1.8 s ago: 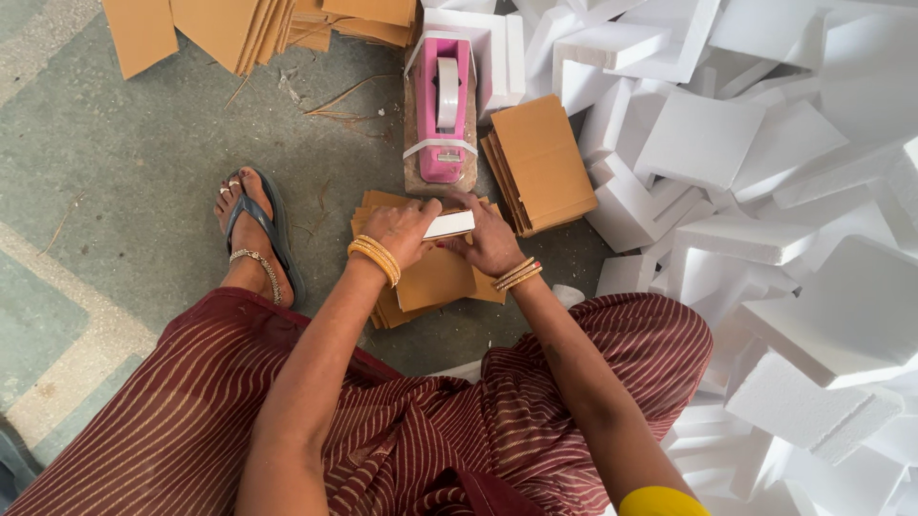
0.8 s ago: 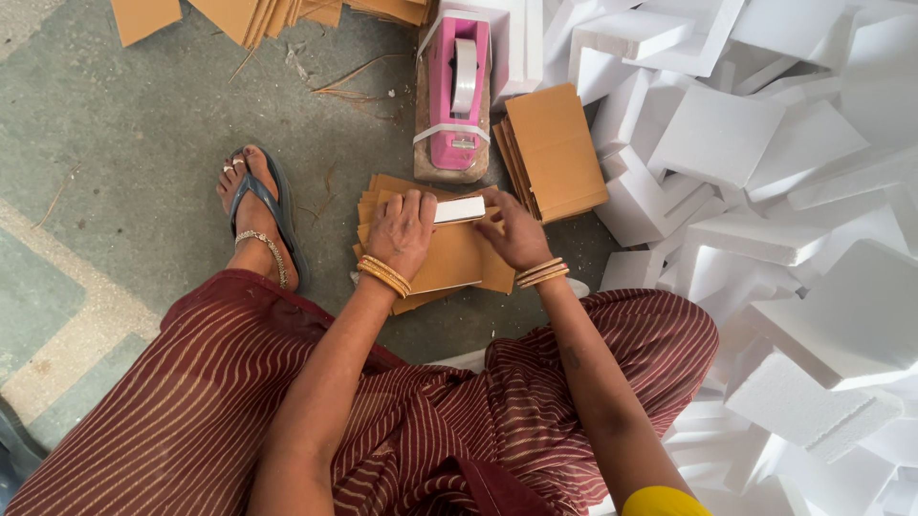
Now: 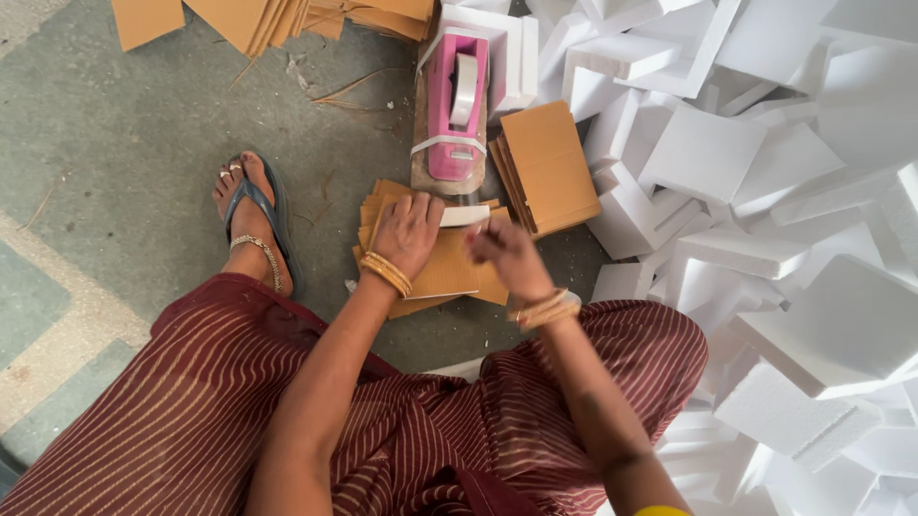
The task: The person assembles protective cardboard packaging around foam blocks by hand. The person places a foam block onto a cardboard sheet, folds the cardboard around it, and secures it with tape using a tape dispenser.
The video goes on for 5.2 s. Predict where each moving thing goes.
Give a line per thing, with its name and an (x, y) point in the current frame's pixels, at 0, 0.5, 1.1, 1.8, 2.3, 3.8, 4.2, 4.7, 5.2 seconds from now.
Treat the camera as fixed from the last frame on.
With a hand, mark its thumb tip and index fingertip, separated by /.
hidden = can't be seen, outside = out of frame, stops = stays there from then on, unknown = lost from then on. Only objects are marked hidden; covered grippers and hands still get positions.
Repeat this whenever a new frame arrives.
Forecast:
left hand: (428, 225)/(433, 206) (435, 232)/(437, 208) (439, 231)/(439, 213) (435, 232)/(440, 213) (431, 228)/(422, 205) (454, 234)/(448, 182) (445, 230)/(431, 206) (444, 226)/(432, 209) (438, 224)/(429, 201)
right hand: (472, 239)/(471, 241) (454, 235)/(473, 239) (481, 188)/(492, 153) (460, 211)/(484, 153) (482, 213)/(493, 196) (467, 237)/(486, 186) (467, 234)/(469, 200) (460, 126)/(461, 143) (463, 236)/(460, 235)

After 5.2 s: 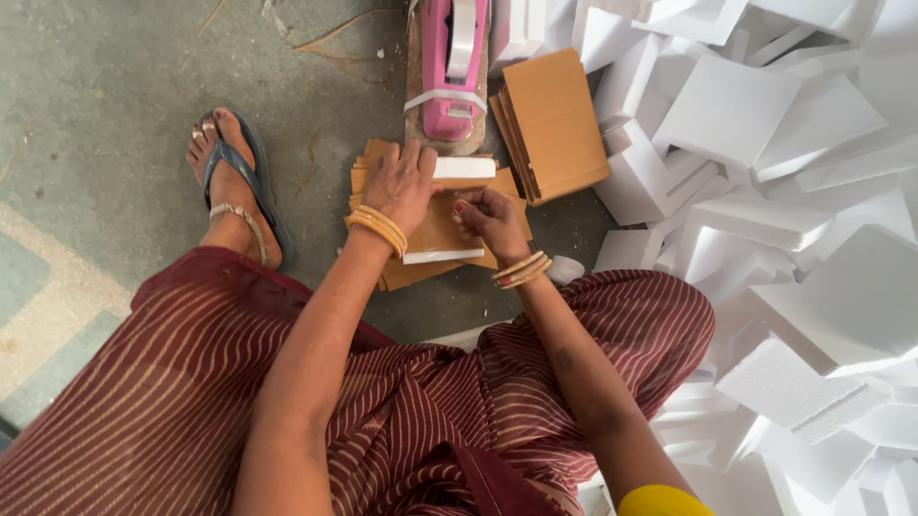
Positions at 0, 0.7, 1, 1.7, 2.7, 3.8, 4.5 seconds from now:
foam corner block wrapped in cardboard: (445, 205) (448, 209) (452, 210) (454, 210) (440, 196) (448, 171) (453, 187)
left hand: (436, 192)/(426, 167) (430, 197)/(430, 169) (429, 197)/(432, 170) (427, 193)/(434, 168) (442, 201)/(418, 143) (436, 169)/(423, 137) (435, 188)/(432, 154)
right hand: (463, 205)/(460, 205) (481, 188)/(487, 159) (475, 138)/(490, 100) (460, 171)/(483, 101) (454, 207)/(455, 163) (456, 202)/(453, 203) (452, 196)/(485, 165)

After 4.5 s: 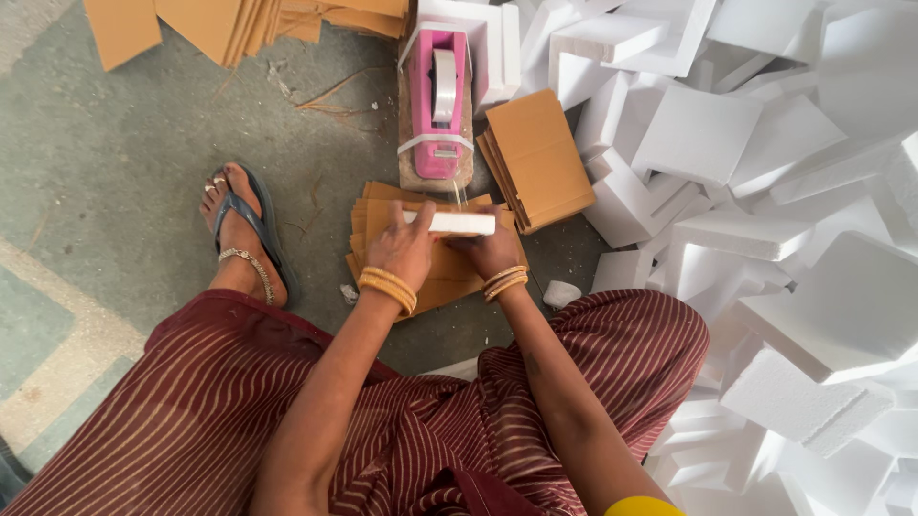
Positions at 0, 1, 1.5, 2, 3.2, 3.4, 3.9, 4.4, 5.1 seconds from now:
foam corner block wrapped in cardboard: (448, 232) (446, 238) (451, 254) (421, 233) hidden hidden hidden hidden hidden
white L-shaped foam block: hidden hidden hidden hidden hidden hidden hidden (850, 225) (467, 266)
long creased brown cardboard sheet: hidden hidden hidden hidden (432, 243) (431, 244) (434, 232) (449, 230) (417, 240)
left hand: (430, 235)/(426, 204) (430, 248)/(424, 219) (425, 256)/(422, 226) (390, 232)/(384, 219) (382, 273)/(365, 242) (382, 278)/(359, 243) (384, 263)/(363, 227) (392, 247)/(367, 217) (388, 249)/(365, 236)
right hand: (448, 240)/(477, 209) (446, 210)/(466, 155) (466, 217)/(484, 182) (453, 246)/(443, 223) outside outside unknown

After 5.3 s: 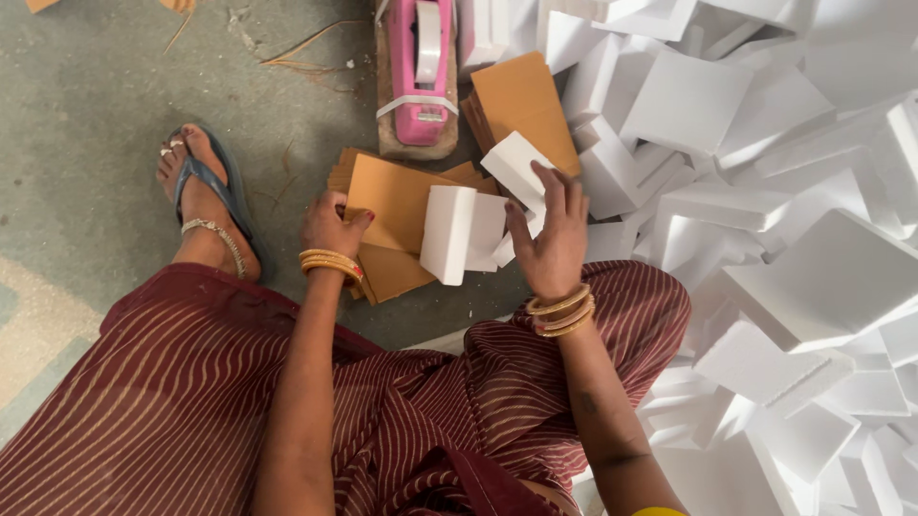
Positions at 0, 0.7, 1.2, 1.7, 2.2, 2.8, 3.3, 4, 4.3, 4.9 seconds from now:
white L-shaped foam block: (462, 232) (462, 232) (480, 237) (461, 230) (446, 220) (427, 204) (412, 214) (500, 163) (505, 176) (471, 229)
long creased brown cardboard sheet: (404, 208) (401, 217) (413, 233) (405, 230) (403, 211) (395, 200) (385, 206) (477, 97) (480, 103) (425, 148)
fanned stack of long cardboard sheets: (397, 264) (397, 264) (397, 264) (397, 264) (397, 264) (397, 264) (397, 264) (415, 211) (413, 206) (393, 200)
left hand: (372, 214)/(347, 204) (371, 224)/(349, 221) (373, 241)/(345, 242) (378, 237)/(368, 219) (438, 234)/(405, 218) (385, 233)/(372, 212) (376, 241)/(358, 222) (440, 284)/(424, 211) (406, 252)/(414, 197) (368, 147)/(363, 125)
right hand: (506, 213)/(537, 163) (660, 162)/(656, 121) (489, 235)/(521, 185) (452, 224)/(483, 177) (456, 205)/(450, 183) (456, 236)/(470, 184) (441, 251)/(456, 209) (530, 199)/(548, 164) (538, 210)/(551, 174) (525, 243)/(519, 203)

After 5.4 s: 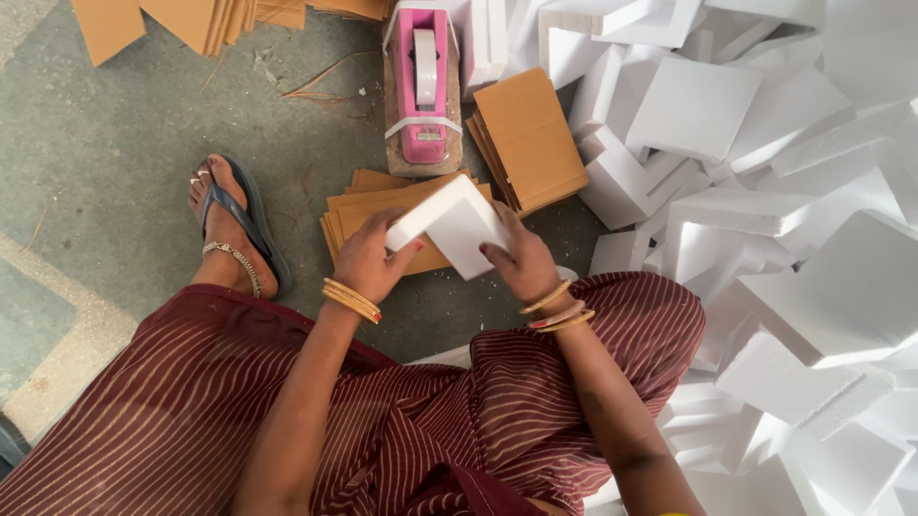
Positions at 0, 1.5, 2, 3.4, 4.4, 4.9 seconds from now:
white L-shaped foam block: (453, 222) (419, 220) (400, 234) (421, 198) (428, 204) (429, 201)
small creased brown cardboard sheet: (531, 138) (529, 107) (429, 187) (392, 241) (399, 248) (399, 228)
left hand: (421, 242)/(402, 213) (408, 201)/(400, 172) (402, 198)/(404, 173) (405, 217)/(397, 182) (400, 213)/(404, 185) (412, 214)/(403, 187)
right hand: (484, 247)/(495, 202) (494, 160)/(558, 96) (428, 256)/(486, 189) (419, 241)/(453, 195) (438, 216)/(449, 191) (473, 167)/(457, 148)

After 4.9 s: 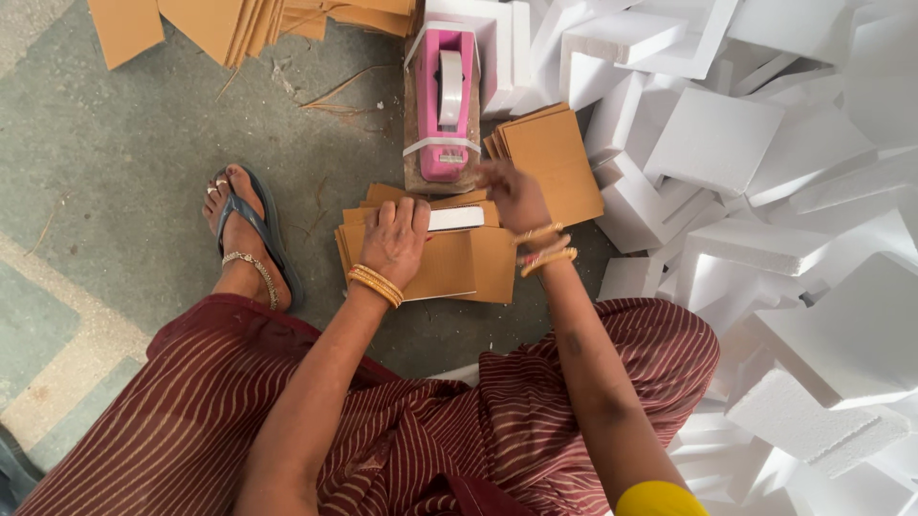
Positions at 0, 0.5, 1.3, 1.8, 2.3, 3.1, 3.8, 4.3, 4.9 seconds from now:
white L-shaped foam block: (448, 222) (440, 222) (451, 218) (450, 230) (449, 227) (458, 243) (458, 234) (417, 199) (420, 225)
small creased brown cardboard sheet: (438, 262) (435, 265) (439, 264) (437, 268) (441, 266) (443, 274) (441, 273) (422, 244) (422, 267)
left hand: (430, 235)/(423, 208) (421, 230)/(421, 207) (429, 234)/(428, 212) (420, 236)/(426, 216) (423, 236)/(429, 212) (429, 243)/(436, 223) (429, 233)/(435, 210) (391, 241)/(356, 223) (479, 320)/(475, 311)
right hand: (492, 190)/(476, 171) (461, 213)/(452, 205) (448, 239)/(482, 236) (487, 217)/(494, 181) (449, 185)/(468, 141) (460, 218)/(472, 176) (438, 247)/(467, 199) (455, 266)/(484, 224) (461, 243)/(437, 196)

